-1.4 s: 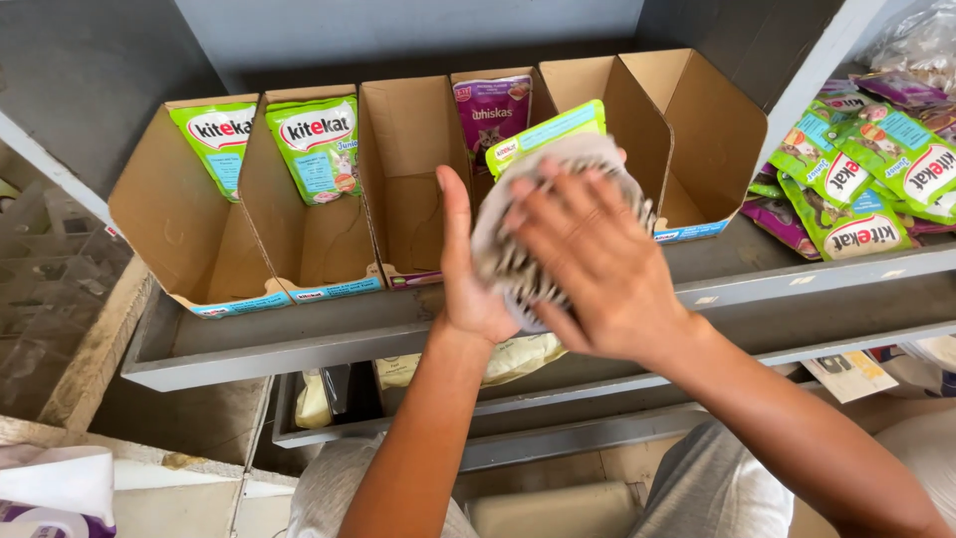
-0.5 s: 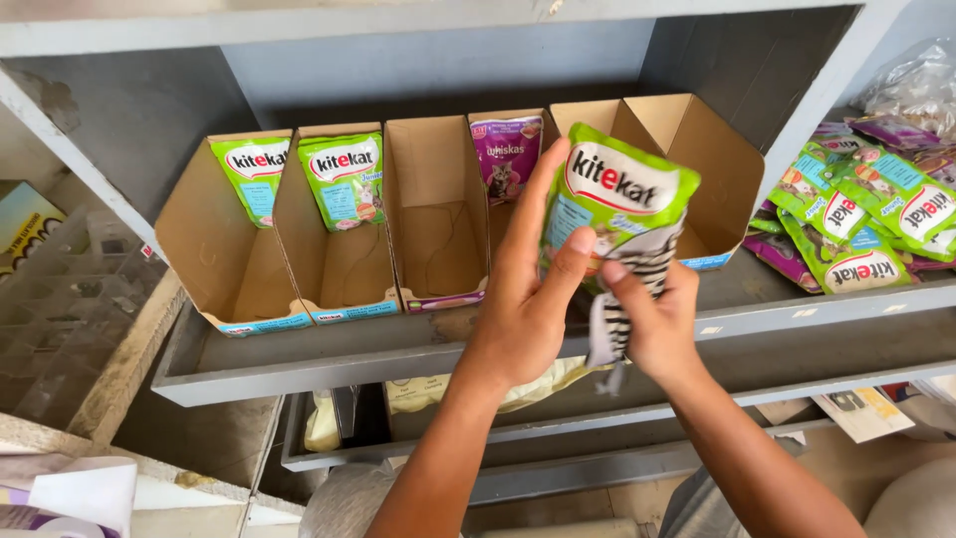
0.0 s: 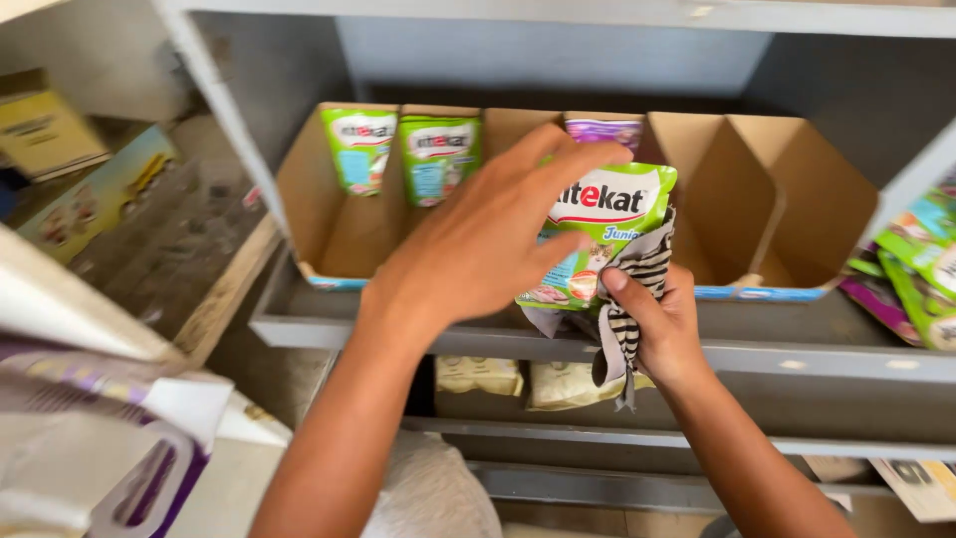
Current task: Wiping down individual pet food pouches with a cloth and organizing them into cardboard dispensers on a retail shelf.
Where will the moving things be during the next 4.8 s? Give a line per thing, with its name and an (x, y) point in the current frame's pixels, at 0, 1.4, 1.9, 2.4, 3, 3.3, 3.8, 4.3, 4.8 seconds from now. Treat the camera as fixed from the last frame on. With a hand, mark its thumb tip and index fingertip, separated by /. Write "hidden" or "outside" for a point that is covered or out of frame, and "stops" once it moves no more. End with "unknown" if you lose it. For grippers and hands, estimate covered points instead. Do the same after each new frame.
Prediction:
zebra-striped cloth: (633, 299) (400, 290) (418, 284) (418, 288) (419, 284) (417, 286) (412, 290) (420, 290) (556, 357)
green Kitekat pouch: (600, 232) (388, 139) (397, 158) (400, 168) (379, 148) stops
left hand: (562, 242)/(614, 153) (337, 82)/(356, 65) (352, 120)/(357, 99) (400, 140)/(377, 111) (394, 201)/(400, 194) (390, 208)/(399, 204) (391, 206)/(403, 211) (394, 218)/(396, 171) (396, 229)/(394, 214)
right hand: (616, 280)/(607, 278) (374, 310)/(363, 255) (391, 307)/(383, 250) (389, 307)/(381, 254) (387, 307)/(382, 256) (382, 314)/(377, 258) (380, 315)/(379, 263) (384, 313)/(382, 262) (539, 376)/(590, 336)

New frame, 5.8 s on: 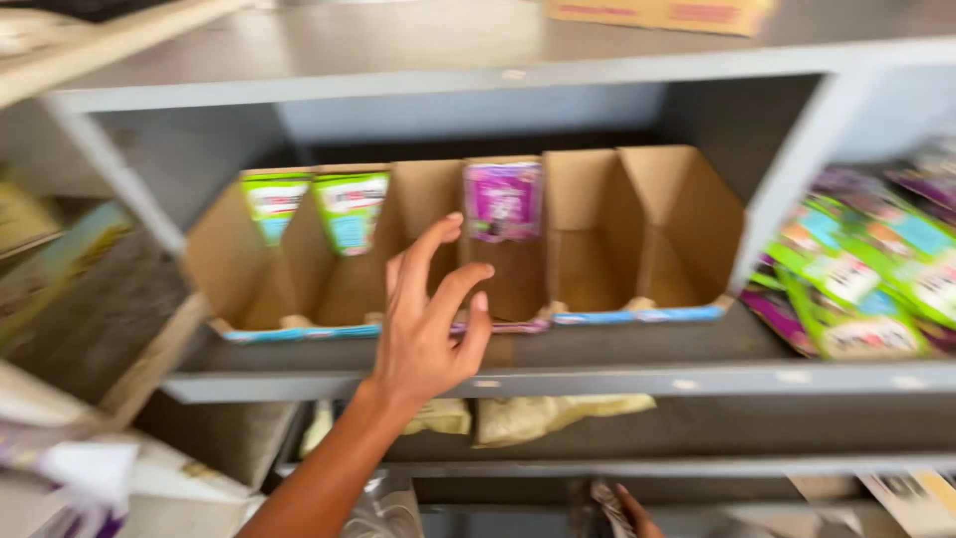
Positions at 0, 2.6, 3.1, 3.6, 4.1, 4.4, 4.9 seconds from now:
zebra-striped cloth: (605, 511) hidden (602, 332) (560, 280) (575, 310) (578, 313) (580, 292)
green Kitekat pouch: (911, 257) (571, 290) (547, 296) (508, 294) (557, 255) (564, 256) (533, 281)
left hand: (482, 301)/(489, 274) (557, 294)/(583, 287) (538, 302)/(581, 278) (455, 269)/(570, 259) (483, 268)/(575, 263) (485, 268)/(577, 270) (482, 278)/(587, 265)

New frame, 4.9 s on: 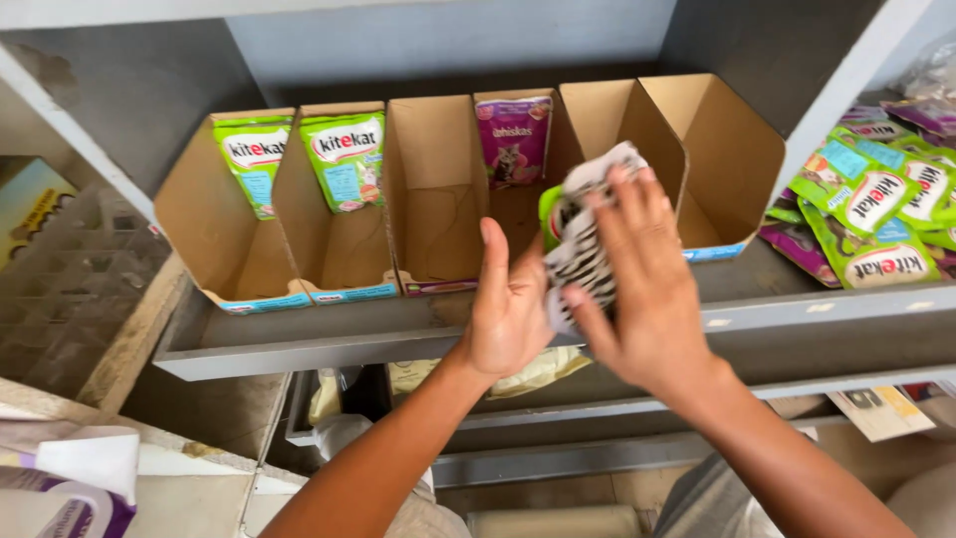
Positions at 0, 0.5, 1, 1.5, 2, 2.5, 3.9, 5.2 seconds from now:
zebra-striped cloth: (593, 236) (612, 223) (576, 264) (586, 255) (600, 228) (585, 229) (586, 231) (584, 263)
green Kitekat pouch: (556, 224) (557, 236) (586, 202) (563, 191) (553, 211) (535, 223) (536, 214) (545, 215)
left hand: (483, 226)/(597, 206) (486, 222)/(606, 198) (485, 222)/(590, 211) (503, 211)/(568, 202) (501, 222)/(574, 195) (477, 229)/(569, 197) (463, 220)/(564, 196) (462, 222)/(563, 201)
right hand: (561, 290)/(591, 202) (569, 277)/(588, 198) (559, 300)/(556, 235) (546, 309)/(543, 235) (561, 281)/(571, 204) (555, 285)/(559, 202) (551, 282)/(556, 202) (564, 302)/(571, 226)

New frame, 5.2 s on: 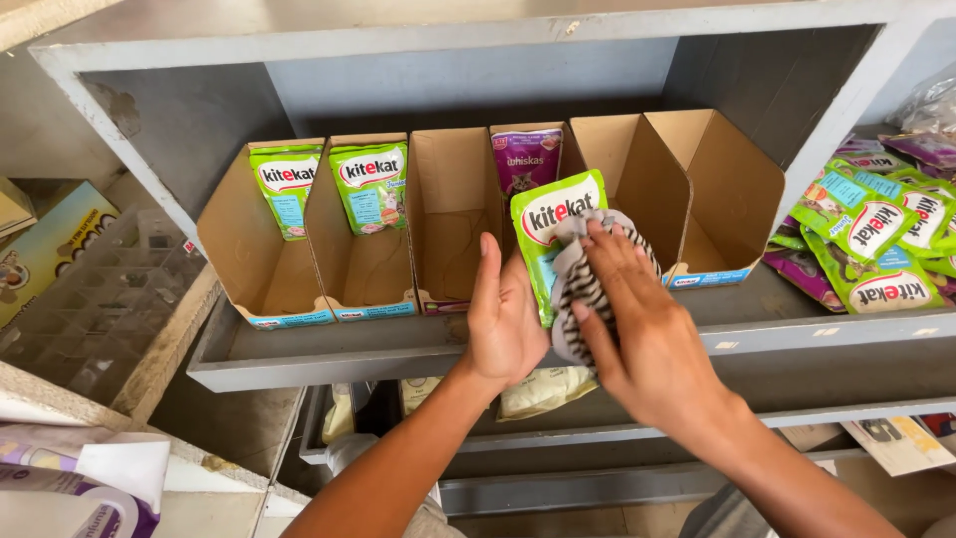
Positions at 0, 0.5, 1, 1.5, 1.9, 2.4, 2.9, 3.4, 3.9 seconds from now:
zebra-striped cloth: (597, 281) (576, 298) (578, 301) (553, 284) (543, 278) (575, 261) (599, 270) (593, 273) (616, 259)
green Kitekat pouch: (560, 236) (581, 233) (558, 224) (521, 224) (527, 214) (533, 243) (568, 208) (576, 207) (569, 198)
left hand: (483, 241)/(577, 223) (497, 243)/(598, 239) (471, 238)/(570, 223) (436, 235)/(540, 218) (439, 235)/(535, 219) (490, 244)/(559, 214) (537, 222)/(589, 204) (531, 221)/(590, 211) (530, 218)/(585, 197)
right hand: (578, 317)/(585, 246) (564, 341)/(556, 268) (562, 342)/(560, 267) (543, 333)/(531, 257) (535, 346)/(511, 272) (564, 306)/(561, 230) (590, 319)/(583, 249) (582, 329)/(571, 263) (589, 318)/(588, 249)

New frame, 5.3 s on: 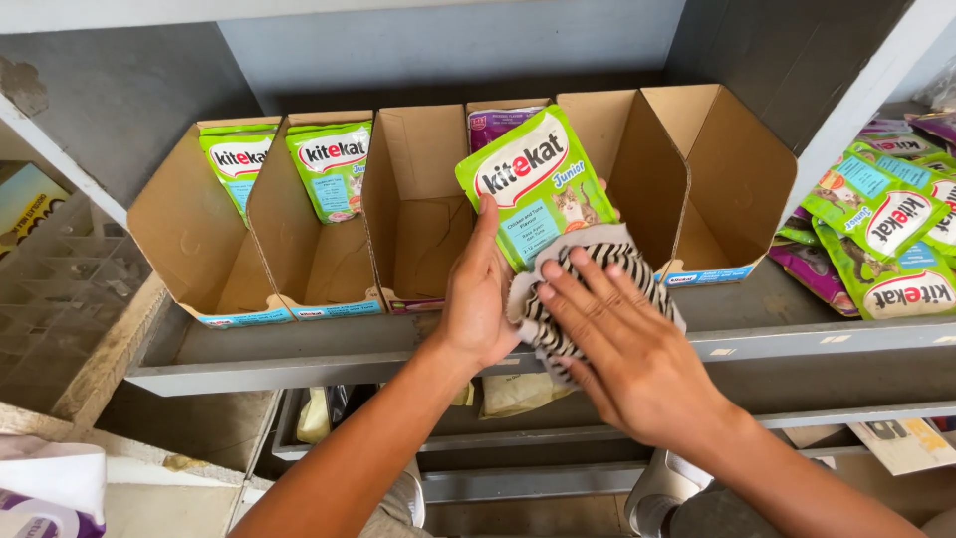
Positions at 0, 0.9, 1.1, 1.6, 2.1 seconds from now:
zebra-striped cloth: (590, 299) (595, 276) (623, 251) (576, 299) (617, 266)
right hand: (566, 355)/(554, 279) (566, 333)/(557, 261) (586, 305)/(582, 231) (557, 351)/(545, 279) (585, 327)/(570, 252)

